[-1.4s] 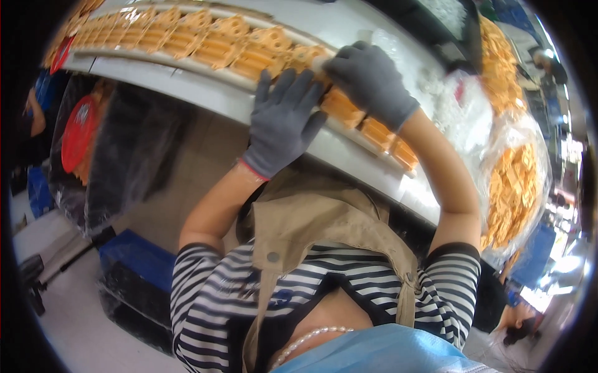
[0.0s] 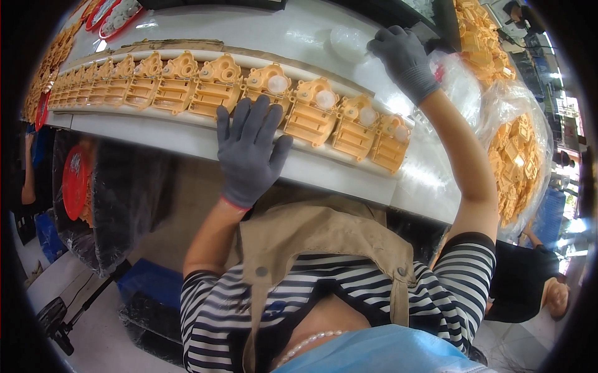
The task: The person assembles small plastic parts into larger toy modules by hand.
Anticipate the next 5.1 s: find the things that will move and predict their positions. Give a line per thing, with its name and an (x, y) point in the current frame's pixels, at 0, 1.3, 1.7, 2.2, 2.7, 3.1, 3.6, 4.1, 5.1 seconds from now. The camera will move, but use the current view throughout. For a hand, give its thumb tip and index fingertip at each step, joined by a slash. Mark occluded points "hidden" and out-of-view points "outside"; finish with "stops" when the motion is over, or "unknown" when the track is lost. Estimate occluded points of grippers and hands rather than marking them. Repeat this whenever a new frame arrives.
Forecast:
small white plastic gear: hidden (281, 56) (228, 66) (228, 69) (229, 72) stops
left hand: (285, 136)/(278, 108) (253, 125)/(232, 98) (250, 121)/(229, 94) (250, 121)/(229, 96) (250, 116)/(230, 90) (245, 121)/(228, 97) (223, 118)/(208, 96) (243, 127)/(225, 102) (243, 120)/(223, 98)
right hand: (381, 50)/(376, 48) (295, 57)/(287, 51) (244, 62)/(244, 59) (248, 70)/(245, 65) (245, 77)/(248, 70) (379, 67)/(385, 67) (395, 82)/(390, 74) (405, 82)/(401, 72) unknown

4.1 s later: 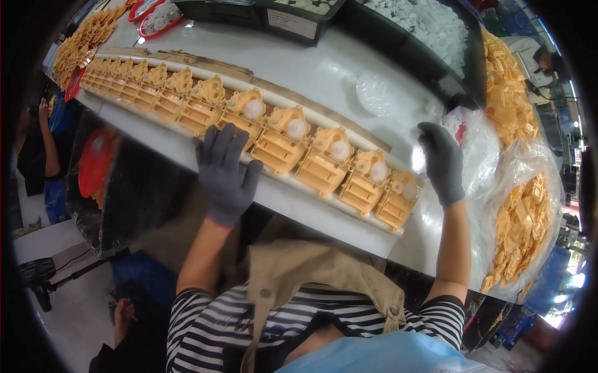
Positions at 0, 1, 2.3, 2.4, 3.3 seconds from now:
small white cross-shaped plastic part: hidden hidden (386, 102) (385, 102) (412, 76)

